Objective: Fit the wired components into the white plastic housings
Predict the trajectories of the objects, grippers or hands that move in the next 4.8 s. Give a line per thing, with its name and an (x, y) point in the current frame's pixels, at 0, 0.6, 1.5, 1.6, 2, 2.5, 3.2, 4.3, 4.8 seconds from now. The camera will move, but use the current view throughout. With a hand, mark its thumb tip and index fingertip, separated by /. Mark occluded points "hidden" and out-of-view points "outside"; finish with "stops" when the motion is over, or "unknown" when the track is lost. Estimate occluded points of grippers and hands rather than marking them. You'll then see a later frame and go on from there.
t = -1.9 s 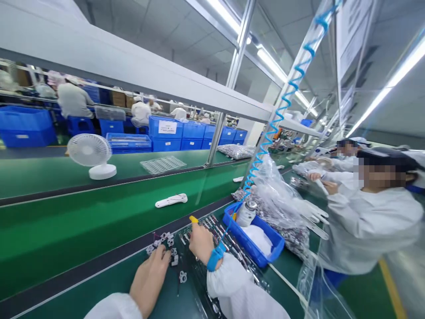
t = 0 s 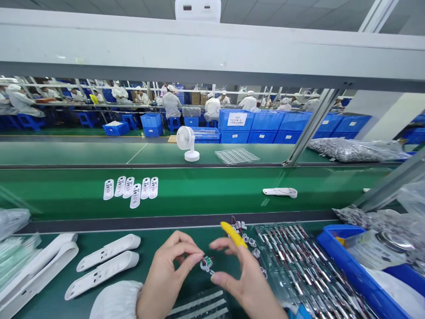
white plastic housing: (102, 274) (102, 274) (103, 273) (106, 278) (149, 286) (148, 284) (147, 286) (187, 207) (207, 205)
small grey wired component: (207, 263) (187, 264) (162, 264) (155, 273) (162, 283) (163, 279) (162, 281) (201, 204) (221, 204)
left hand: (201, 251)/(205, 258) (178, 249)/(182, 258) (69, 291)/(85, 288) (77, 295)/(93, 290) (132, 297)/(140, 297) (133, 300)/(141, 300) (130, 304)/(140, 303) (175, 261)/(179, 266) (225, 254)/(224, 250)
right hand: (215, 266)/(220, 249) (190, 256)/(184, 260) (185, 251)/(186, 257) (179, 256)/(180, 262) (185, 268)/(180, 276) (188, 264)/(182, 272) (185, 266)/(180, 277) (207, 205)/(207, 195) (269, 245)/(266, 248)

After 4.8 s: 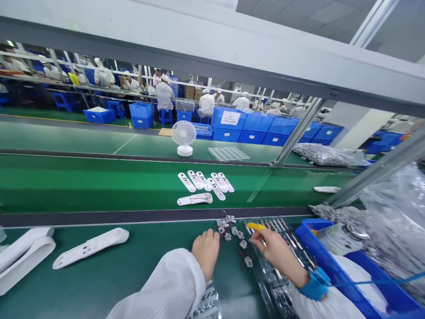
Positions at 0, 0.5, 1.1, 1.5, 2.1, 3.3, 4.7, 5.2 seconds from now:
small grey wired component: hidden hidden (204, 235) (192, 244) hidden (158, 249) (165, 272) (173, 270)
left hand: (215, 246)/(214, 242) (222, 244)/(228, 248) (207, 226)/(208, 225) (193, 234)/(194, 235) (198, 253)/(201, 249) (161, 244)/(162, 237) (167, 275)/(171, 266) (169, 261)/(176, 265)
right hand: (256, 237)/(253, 240) (260, 230)/(256, 229) (253, 215)/(253, 216) (198, 244)/(202, 252) (196, 250)/(192, 250) (203, 253)/(198, 254) (187, 269)/(184, 271) (186, 260)/(183, 252)

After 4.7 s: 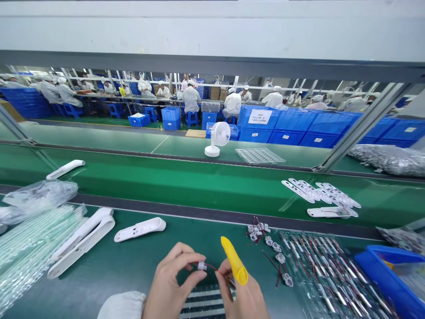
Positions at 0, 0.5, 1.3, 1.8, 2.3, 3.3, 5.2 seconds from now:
white plastic housing: (140, 229) (140, 229) (140, 229) (192, 249) (198, 248) (198, 248) (200, 213)
small grey wired component: (202, 266) (210, 267) (220, 248) (205, 245) (212, 247) (214, 247) (235, 206)
clear plastic sheet with white strips: (201, 303) (201, 303) (201, 303) (201, 303) (201, 303) (201, 303) (138, 286)
left hand: (204, 270)/(208, 262) (206, 257)/(212, 262) (142, 238)/(149, 218) (180, 251)/(188, 238) (188, 254)/(195, 245) (185, 250)/(191, 241) unknown
right hand: (223, 268)/(220, 270) (221, 260)/(219, 251) (226, 243)/(222, 245) (214, 238)/(211, 239) (220, 242)/(213, 245) (215, 259)/(209, 235) (167, 264)/(173, 266)

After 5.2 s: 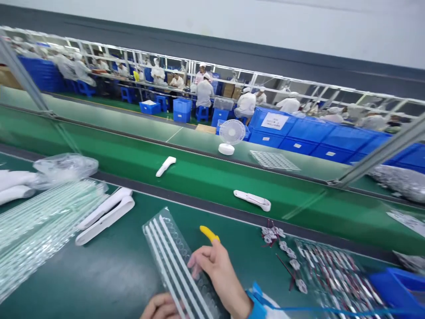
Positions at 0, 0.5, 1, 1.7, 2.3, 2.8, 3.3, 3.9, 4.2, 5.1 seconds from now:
white plastic housing: (165, 166) (165, 166) (165, 166) (165, 166) (198, 175) (176, 203) (160, 251) (157, 249) (157, 253) (170, 264)
clear plastic sheet with white strips: (179, 266) (138, 286) (115, 303) (109, 313) (131, 297) (148, 285) stops
right hand: (194, 250)/(197, 253) (175, 256)/(178, 264) (161, 269)/(170, 270) (156, 272)/(152, 282) (201, 173)/(202, 174) (198, 201)/(195, 208) (198, 242)/(202, 254) (199, 237)/(205, 255) (201, 244)/(200, 239) (207, 256)/(201, 243)

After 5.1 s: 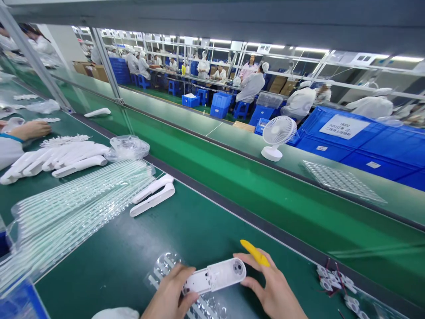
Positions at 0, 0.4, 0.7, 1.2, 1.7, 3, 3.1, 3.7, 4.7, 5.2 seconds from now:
white plastic housing: (214, 276) (218, 279) (221, 277) (236, 220) (248, 195) outside stops
white plastic housing: (153, 200) (153, 200) (153, 200) (153, 200) (153, 200) (153, 200) (153, 200) (190, 234) (205, 272) (205, 276)
clear plastic sheet with white strips: (198, 305) (198, 305) (198, 305) (201, 295) (193, 306) (186, 313) (175, 313) outside stops
left hand: (192, 289)/(199, 270) (196, 290)/(204, 269) (203, 289)/(207, 269) (179, 278)/(172, 244) (171, 272)/(168, 279) (183, 291)/(189, 291) (168, 263)/(167, 251) (175, 234)/(175, 237) (191, 262)/(188, 268) (191, 264)/(190, 269)
right hand: (243, 273)/(237, 255) (246, 274)/(238, 256) (245, 272)/(237, 254) (254, 232)/(250, 222) (244, 216)/(242, 210) (205, 277)/(197, 280) (210, 268)/(204, 269) (230, 247)/(238, 268) (238, 269)/(238, 279) (239, 266)/(240, 280)

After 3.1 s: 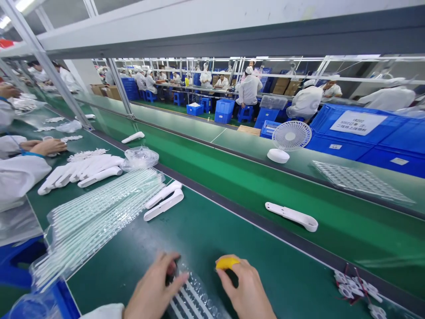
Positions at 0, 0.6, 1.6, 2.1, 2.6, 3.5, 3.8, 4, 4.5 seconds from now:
white plastic housing: (164, 206) (200, 235) (214, 267) (214, 270) (214, 264) (250, 198) (262, 205) stops
clear plastic sheet with white strips: (189, 300) (192, 298) (192, 298) (192, 298) (192, 298) (198, 306) (211, 295) (210, 290) (205, 287)
left hand: (181, 262)/(179, 252) (186, 234)/(186, 238) (202, 260)/(199, 267) (202, 262)/(202, 268) (200, 259)/(198, 262) (184, 276)/(181, 283) (197, 256)/(191, 261) (203, 262)/(201, 261) (205, 264)/(202, 266)
right hand: (221, 268)/(215, 269) (238, 248)/(248, 268) (248, 270)/(249, 281) (249, 267)/(251, 281) (239, 268)/(228, 250) (258, 207)/(257, 198) (222, 271)/(219, 271) (220, 270)/(221, 273) (219, 266)/(213, 268)

